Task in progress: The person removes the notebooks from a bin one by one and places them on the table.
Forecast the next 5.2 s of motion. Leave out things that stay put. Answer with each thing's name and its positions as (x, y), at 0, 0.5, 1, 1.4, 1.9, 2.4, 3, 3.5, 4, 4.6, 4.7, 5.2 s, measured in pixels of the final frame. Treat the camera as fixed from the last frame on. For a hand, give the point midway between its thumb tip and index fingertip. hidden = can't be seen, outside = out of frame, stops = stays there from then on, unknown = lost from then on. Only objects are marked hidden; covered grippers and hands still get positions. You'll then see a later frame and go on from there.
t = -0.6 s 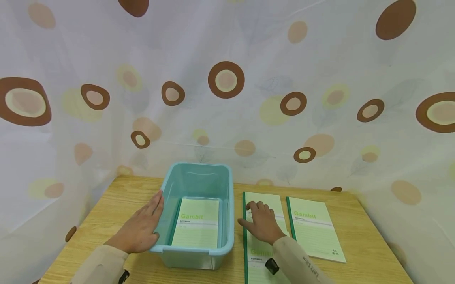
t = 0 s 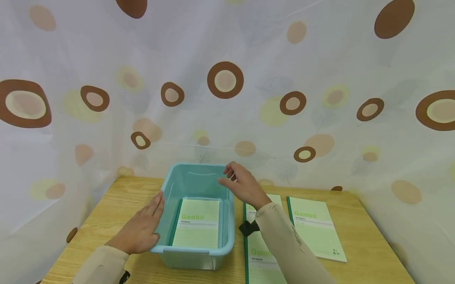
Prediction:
right hand: (226, 176) (201, 177) (185, 187) (185, 197) (189, 206) (192, 206) (189, 199) (185, 197) (186, 196) (186, 194) (186, 193) (186, 188)

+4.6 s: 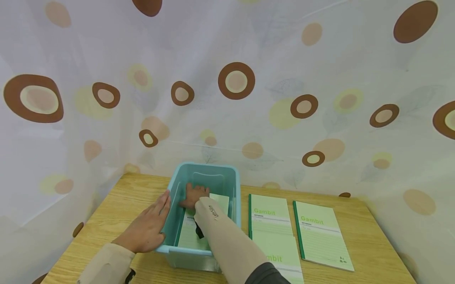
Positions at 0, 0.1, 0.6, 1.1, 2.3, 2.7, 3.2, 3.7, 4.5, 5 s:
light green Gambol notebook: (202, 222) (202, 222) (203, 219) (202, 212) (263, 193) (304, 217) (335, 255) (339, 272) (334, 277) hidden
right hand: (192, 194) (192, 193) (192, 188) (190, 175) (245, 145) (282, 171) (308, 208) (310, 231) (302, 240) unknown

